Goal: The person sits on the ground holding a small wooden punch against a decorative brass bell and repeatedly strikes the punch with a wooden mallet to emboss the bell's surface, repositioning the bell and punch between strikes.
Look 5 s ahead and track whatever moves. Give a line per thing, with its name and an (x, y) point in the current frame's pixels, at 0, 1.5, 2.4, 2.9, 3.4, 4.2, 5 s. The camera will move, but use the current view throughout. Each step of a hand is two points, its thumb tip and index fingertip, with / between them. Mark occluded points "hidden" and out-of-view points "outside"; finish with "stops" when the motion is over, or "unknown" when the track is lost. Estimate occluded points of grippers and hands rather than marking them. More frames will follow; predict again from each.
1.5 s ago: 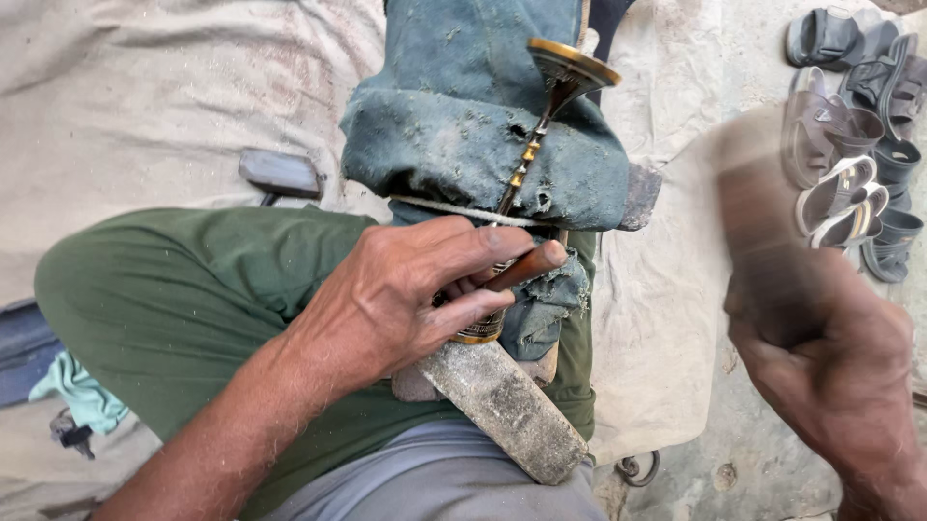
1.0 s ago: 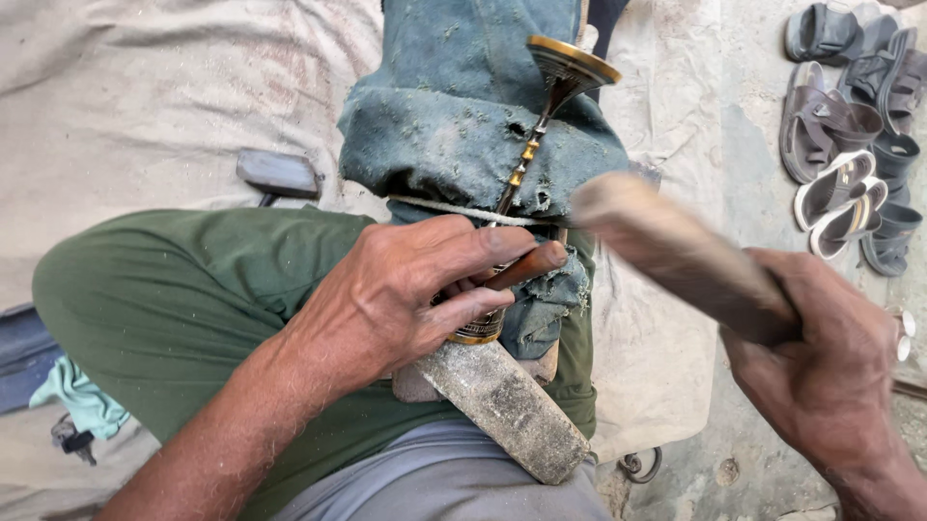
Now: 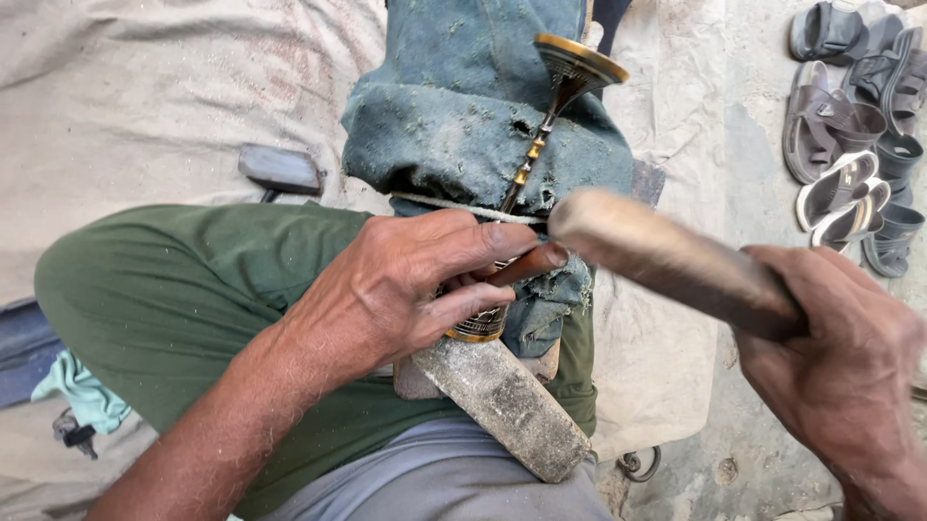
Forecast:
wooden mallet stick: (678, 265) (737, 191) (878, 140) (696, 211) (883, 164) (794, 164) (741, 218)
small wooden punch: (526, 268) (487, 215) (507, 237) (511, 240) (508, 226) (520, 236) (525, 238)
left hand: (499, 303)/(527, 235) (488, 274)/(491, 195) (496, 283)/(515, 208) (498, 286)/(520, 214) (503, 279)/(520, 200) (505, 281)/(533, 209) (503, 286)/(543, 214)
right hand: (741, 304)/(750, 265) (729, 273)/(758, 256) (754, 274)/(755, 224) (757, 278)/(746, 229) (749, 266)/(768, 217) (740, 270)/(765, 240) (739, 276)/(739, 254)

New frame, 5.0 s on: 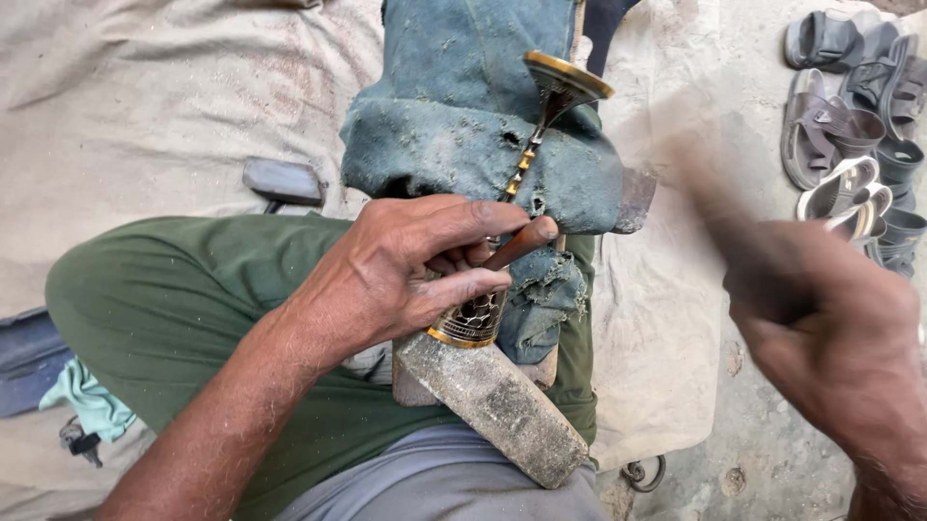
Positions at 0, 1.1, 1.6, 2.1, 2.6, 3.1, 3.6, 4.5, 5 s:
wooden mallet stick: (736, 224) (782, 186) (748, 186) (661, 256) (757, 191) (645, 192) (552, 230) (646, 284) (713, 240)
small wooden punch: (520, 246) (489, 237) (497, 249) (496, 254) (468, 269) (397, 271) (421, 285) (518, 293) (493, 277)
left hand: (499, 293)/(537, 222) (485, 287)/(499, 210) (486, 292)/(509, 222) (486, 292)/(508, 229) (472, 312)/(473, 244) (441, 292)/(404, 259) (463, 303)/(422, 280) (495, 331)/(531, 278) (496, 316)/(509, 247)
right hand: (735, 282)/(735, 260) (728, 286)/(747, 261) (731, 294)/(750, 265) (749, 299)/(753, 256) (697, 293)/(721, 273) (718, 273)/(736, 209) (687, 207)/(675, 164) (703, 313)/(709, 290) (664, 319)/(683, 299)

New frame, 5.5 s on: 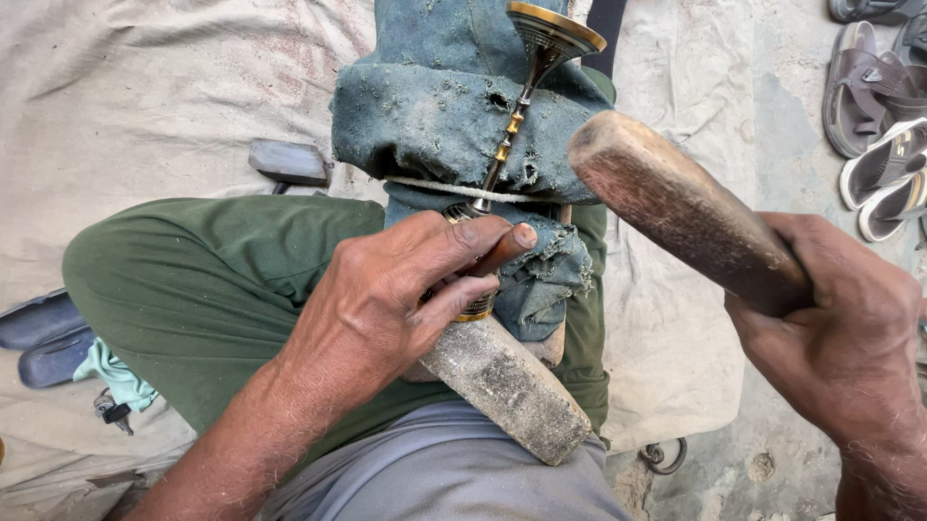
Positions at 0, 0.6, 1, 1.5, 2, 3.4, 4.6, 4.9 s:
wooden mallet stick: (688, 214) (733, 195) (679, 221) (733, 204) (677, 229) (709, 211) (862, 242) (774, 222)
right hand: (739, 285)/(748, 237) (730, 278)/(747, 254) (733, 281)/(753, 233) (722, 273)/(749, 245) (734, 272)/(728, 229) (734, 275)/(753, 228) (743, 269)/(785, 229) (746, 274)/(763, 246)

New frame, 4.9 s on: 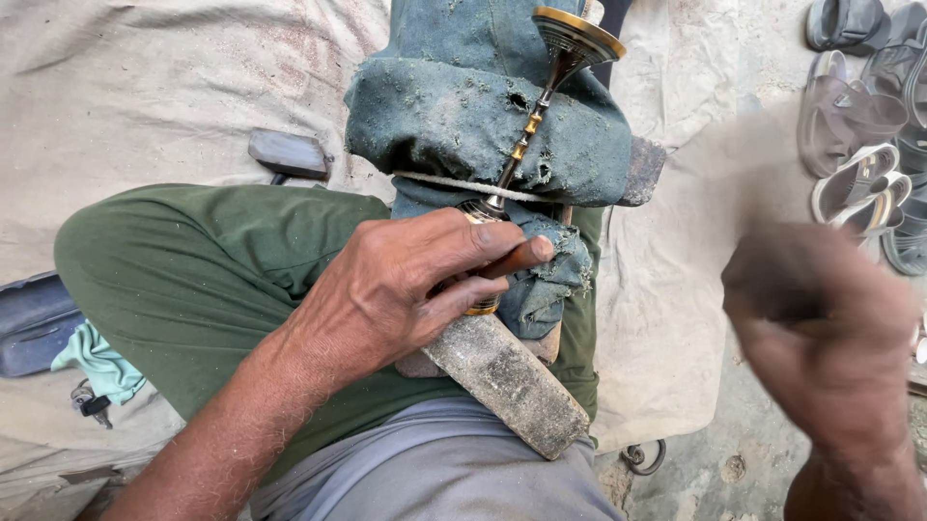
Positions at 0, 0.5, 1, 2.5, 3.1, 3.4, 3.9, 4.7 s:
wooden mallet stick: (760, 232) (663, 337) (613, 334) (597, 241) (658, 263) (776, 214) (568, 200) (548, 219)
small wooden punch: (516, 260) (378, 290) (430, 350) hidden (431, 250) (425, 253) (443, 258) (443, 265)
left hand: (495, 294)/(514, 235) (410, 319)/(382, 263) (449, 374)/(432, 332) (405, 253)/(389, 223) (458, 277)/(425, 218) (462, 268)/(426, 232) (469, 267)/(438, 229) (466, 272)/(438, 225)
right hand: (733, 280)/(750, 253) (619, 331)/(649, 315) (569, 327)/(597, 316) (560, 238)/(587, 222) (595, 306)/(616, 291) (637, 309)/(656, 233) (721, 226)/(703, 169) (707, 237)/(687, 169)

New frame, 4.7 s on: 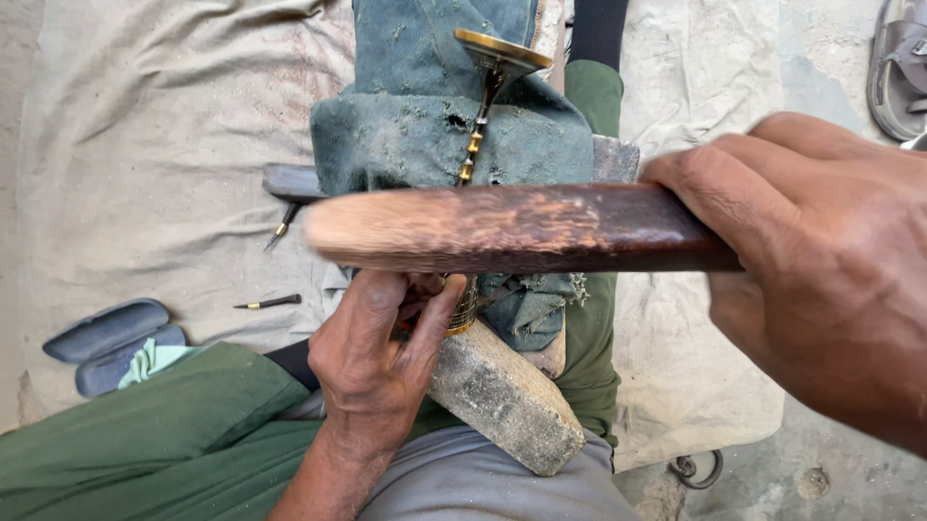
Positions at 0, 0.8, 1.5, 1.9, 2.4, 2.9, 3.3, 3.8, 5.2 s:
wooden mallet stick: (529, 229) (579, 237) (595, 234) (610, 239) (641, 198) (710, 183) (836, 138) (684, 218) (663, 56)
small wooden punch: (424, 284) (438, 279) (450, 274) (457, 275) (465, 266) (473, 266) (476, 265) (391, 230) (422, 219)
left hand: (452, 288)/(412, 245) (458, 288)/(430, 259) (463, 291)/(448, 243) (466, 289)/(453, 238) (469, 291)/(464, 240) (472, 292)/(475, 239) (476, 289)/(483, 237) (426, 256)/(395, 191) (455, 256)/(418, 196)
right hand: (704, 235)/(669, 163) (726, 253)/(701, 190) (729, 254)/(711, 191) (726, 263)/(718, 200) (724, 256)/(732, 203) (737, 264)/(733, 210) (733, 267)/(733, 210) (555, 292)/(575, 260) (694, 130)/(636, 104)

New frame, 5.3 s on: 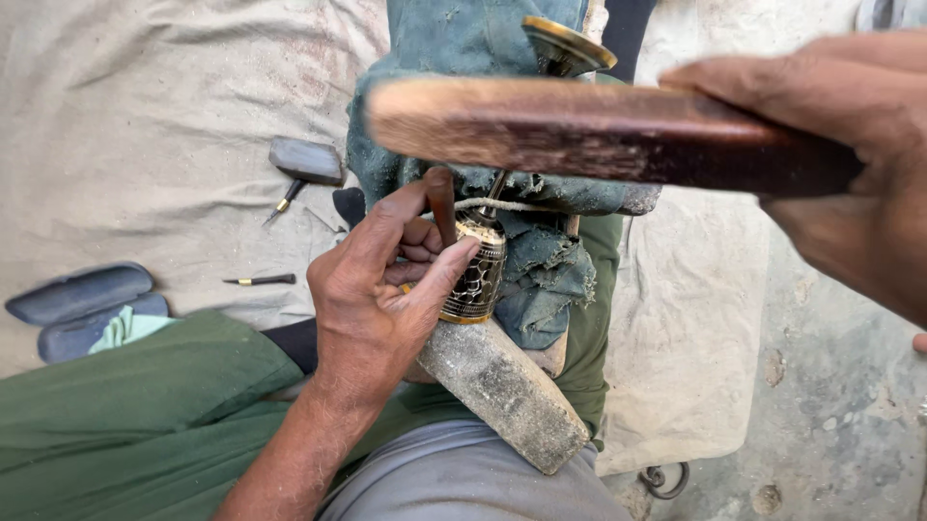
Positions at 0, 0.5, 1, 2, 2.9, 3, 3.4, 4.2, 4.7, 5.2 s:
wooden mallet stick: (608, 135) (836, 50) (567, 63) (535, 63) (654, 42) (545, 119) (752, 63) (509, 161) (544, 91) (471, 215)
small wooden punch: (442, 205) (437, 203) (432, 200) (430, 207) (419, 223) (419, 223) (420, 222) (426, 251) (399, 235) hidden
left hand: (470, 248)/(437, 177) (464, 249)/(429, 178) (461, 245)/(429, 174) (463, 249)/(425, 181) (456, 252)/(415, 208) (456, 252)/(414, 208) (455, 252)/(412, 206) (459, 266)/(422, 227) (452, 255)/(405, 205) (459, 276)/(433, 241)
right hand: (716, 140)/(669, 105) (718, 96)/(725, 97) (717, 124)/(679, 77) (707, 121)/(675, 53) (728, 144)/(667, 78) (722, 141)/(668, 79) (659, 130)/(616, 25) (656, 180)/(631, 93) (657, 183)/(664, 104) (672, 281)/(678, 239)

